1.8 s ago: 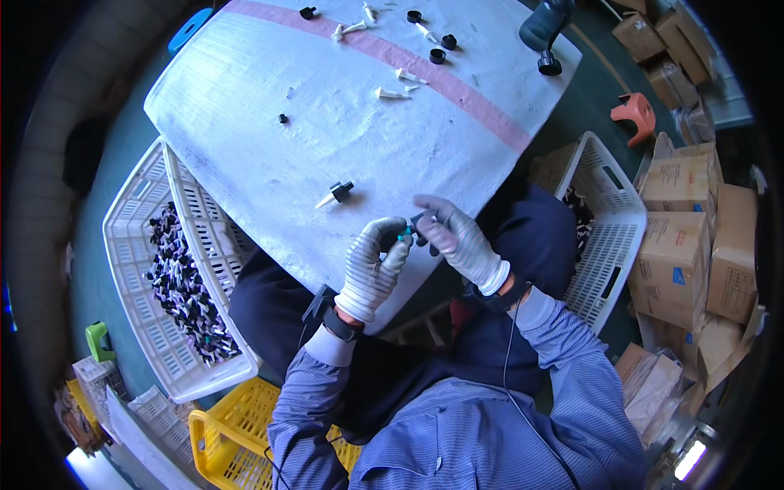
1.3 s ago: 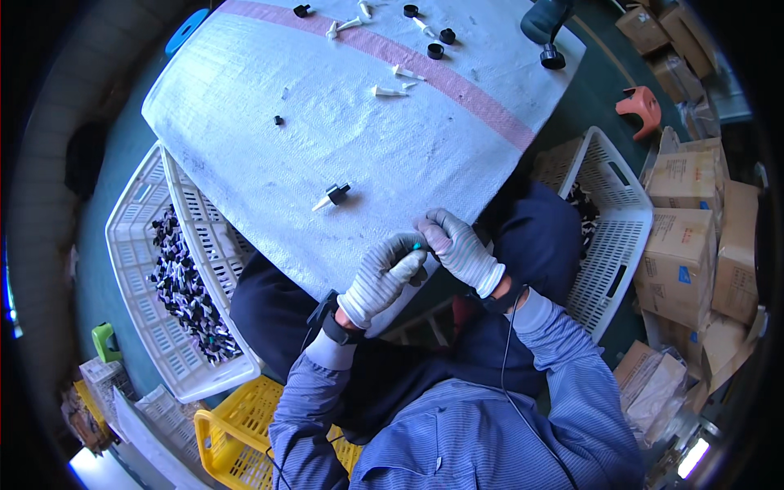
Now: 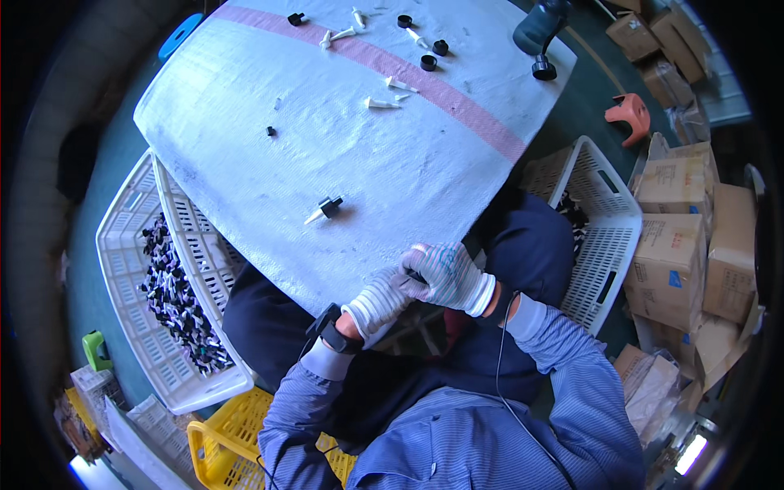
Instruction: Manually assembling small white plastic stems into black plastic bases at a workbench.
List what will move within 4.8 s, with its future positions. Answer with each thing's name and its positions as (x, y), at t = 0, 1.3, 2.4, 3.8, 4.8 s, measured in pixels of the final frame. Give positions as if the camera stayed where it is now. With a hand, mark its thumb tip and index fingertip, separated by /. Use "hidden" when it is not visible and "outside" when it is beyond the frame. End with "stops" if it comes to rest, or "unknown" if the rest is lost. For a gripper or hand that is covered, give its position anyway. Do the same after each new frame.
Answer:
green pump head: hidden (411, 270) (424, 308) (360, 207) (352, 222)
black pump body with white stem: (326, 209) (326, 209) (326, 209) (372, 216) (359, 233)
left hand: (431, 286)/(429, 285) (425, 273)/(442, 278) (439, 323)/(446, 324) (364, 225)/(355, 203) (365, 232)/(355, 208)
right hand: (401, 281)/(408, 266) (596, 228)/(596, 221) (416, 286)/(412, 280) (373, 213)/(355, 189) (360, 230)/(343, 212)

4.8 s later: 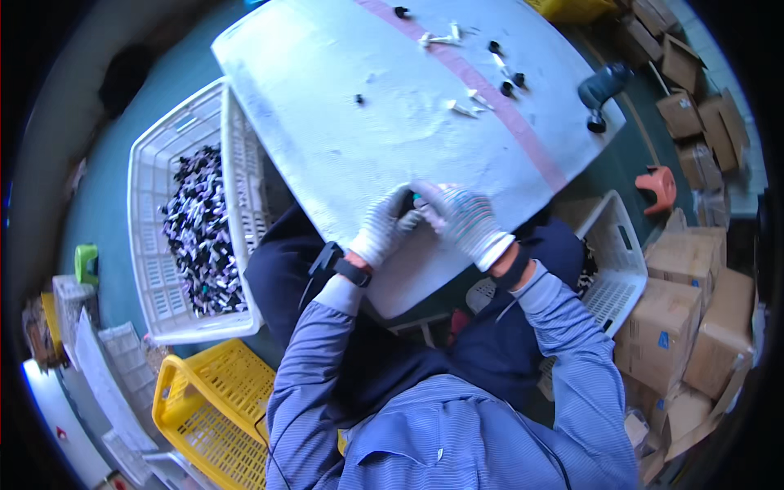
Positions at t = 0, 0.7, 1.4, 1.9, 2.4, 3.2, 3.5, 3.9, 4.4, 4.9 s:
green pump head: (416, 198) hidden hidden (329, 170) hidden hidden hidden hidden hidden hidden
left hand: (423, 211)/(418, 189) (441, 217)/(443, 198) (428, 219)/(429, 204) (342, 175)/(352, 181) (323, 196)/(322, 183) (435, 218)/(435, 207) (426, 219)/(423, 207) (424, 220)/(419, 207) (423, 220)/(414, 206) (424, 219)/(412, 205)
right hand: (424, 206)/(415, 185) (392, 184)/(402, 183) (371, 181)/(394, 188) (476, 196)/(469, 195) (500, 250)/(488, 247) (565, 311)/(561, 308) (541, 330)/(538, 334) (534, 324)/(526, 330) (525, 324)/(525, 327) (536, 324)/(543, 325)

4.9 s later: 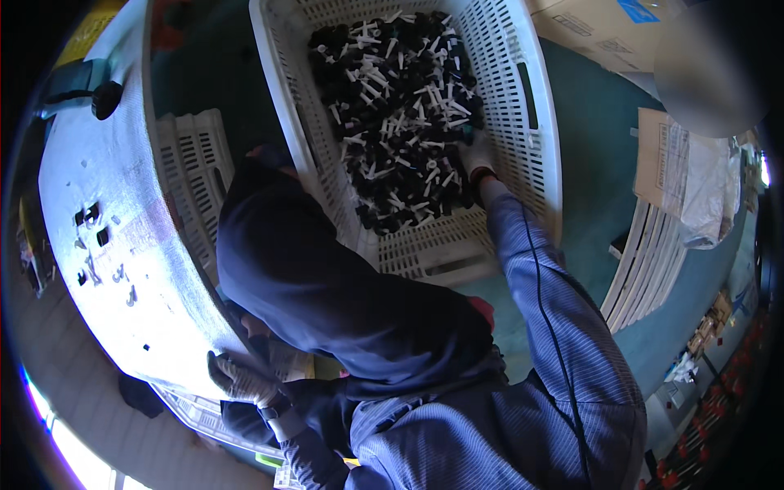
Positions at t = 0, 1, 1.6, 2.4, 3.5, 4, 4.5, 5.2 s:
green pump head: hidden (221, 255) (261, 366) (299, 365) (342, 352) (327, 363) hidden hidden
pump body with round white end: hidden (246, 243) hidden hidden hidden (364, 367) (348, 370) (354, 362)
left hand: (217, 360)/(209, 354) (222, 373)/(198, 347) (271, 364)/(250, 349) (310, 362)/(303, 350) (346, 366)/(328, 323) (335, 373)/(311, 331) (349, 352)/(333, 327) (368, 361)/(358, 341)
right hand: (459, 140)/(470, 128) (273, 245)/(212, 235) (284, 370)/(250, 367) (317, 363)/(300, 354) (374, 356)/(365, 337) (364, 375)/(324, 354) (334, 383)/(317, 366) (338, 371)/(340, 365)

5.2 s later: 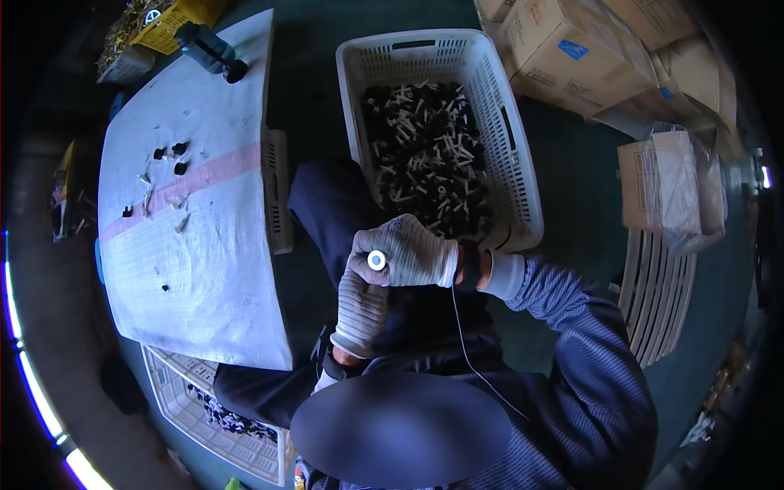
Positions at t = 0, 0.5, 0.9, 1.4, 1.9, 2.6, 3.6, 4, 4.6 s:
green pump head: hidden hidden hidden hidden hidden (376, 297) (346, 279) (341, 274) (339, 273)
pump body with round white end: (377, 260) (392, 278) (398, 266) (382, 252) (386, 279) (404, 231) hidden hidden hidden
left hand: (387, 269)/(383, 251) (398, 285)/(401, 277) (394, 274)/(399, 262) (392, 268)/(399, 261) (399, 280)/(396, 268) (382, 299)/(391, 267) (353, 276)/(359, 271) stops
right hand: (363, 269)/(366, 261) (378, 284)/(382, 268) (380, 266)/(386, 262) (360, 261)/(366, 251) (368, 288)/(372, 274) (381, 260)/(387, 262) (469, 194)/(472, 189) (448, 162)/(446, 152) (428, 166)/(432, 157)

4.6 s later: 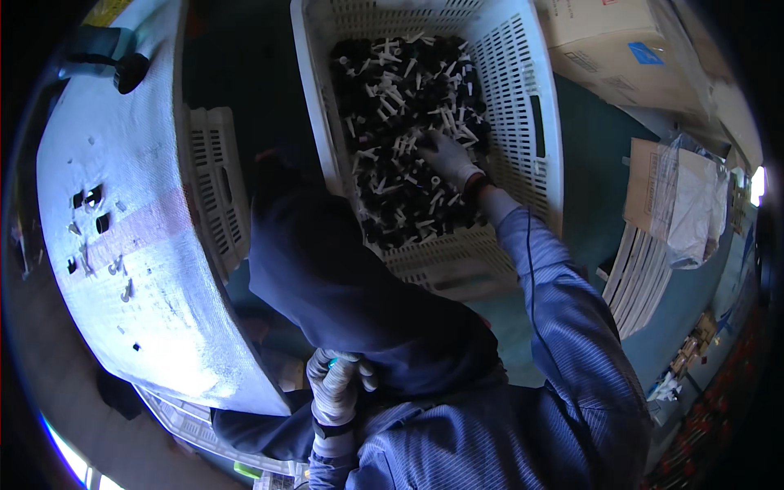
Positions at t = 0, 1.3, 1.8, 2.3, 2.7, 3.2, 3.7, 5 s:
green pump head: (332, 363) (287, 446) (288, 458) (292, 465) (292, 455) (294, 448) (301, 457) (285, 459)
black pump with pale head and white stem: hidden (285, 426) (282, 444) stops
left hand: (346, 360)/(356, 359) (294, 452)/(274, 419) (295, 464)/(274, 438) (298, 472)/(282, 446) (294, 462)/(283, 434) (267, 448)/(279, 428) (275, 459)/(273, 429) (288, 461)/(274, 437)
right hand: (421, 151)/(426, 136) (311, 442)/(305, 418) (307, 446)/(297, 428) (310, 455)/(299, 437) (316, 452)/(303, 435) (303, 469)/(287, 465) (306, 453)/(296, 444) (297, 450)/(298, 439)

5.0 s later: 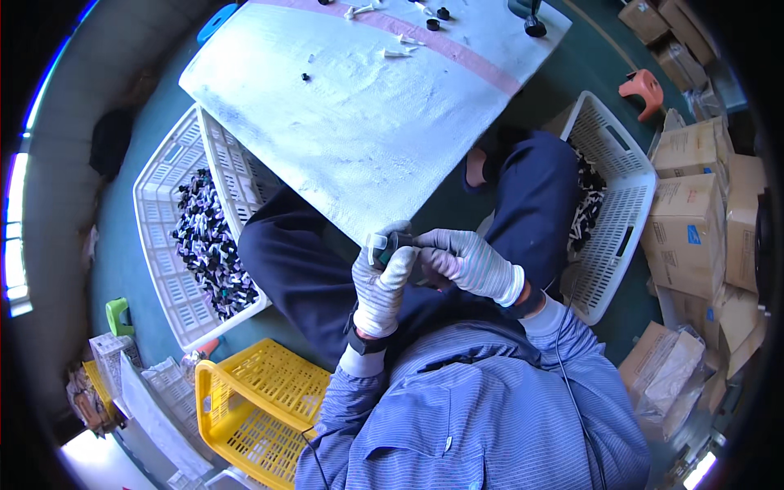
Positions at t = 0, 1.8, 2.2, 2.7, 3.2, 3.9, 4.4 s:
black pump with pale head and white stem: (397, 241) (394, 253) (393, 249) (405, 236) (408, 239) (395, 247) (411, 256)
left hand: (408, 247)/(401, 225) (404, 256)/(395, 235) (406, 252)/(395, 234) (405, 246)/(394, 222) (380, 245)/(383, 227) (377, 246)/(389, 237) (395, 255)/(407, 252)
right hand: (424, 251)/(412, 253) (426, 249)/(422, 252) (420, 253)/(415, 256) (433, 243)/(428, 248) (430, 245)/(424, 235) (415, 266)/(417, 224) (410, 272)/(410, 238)

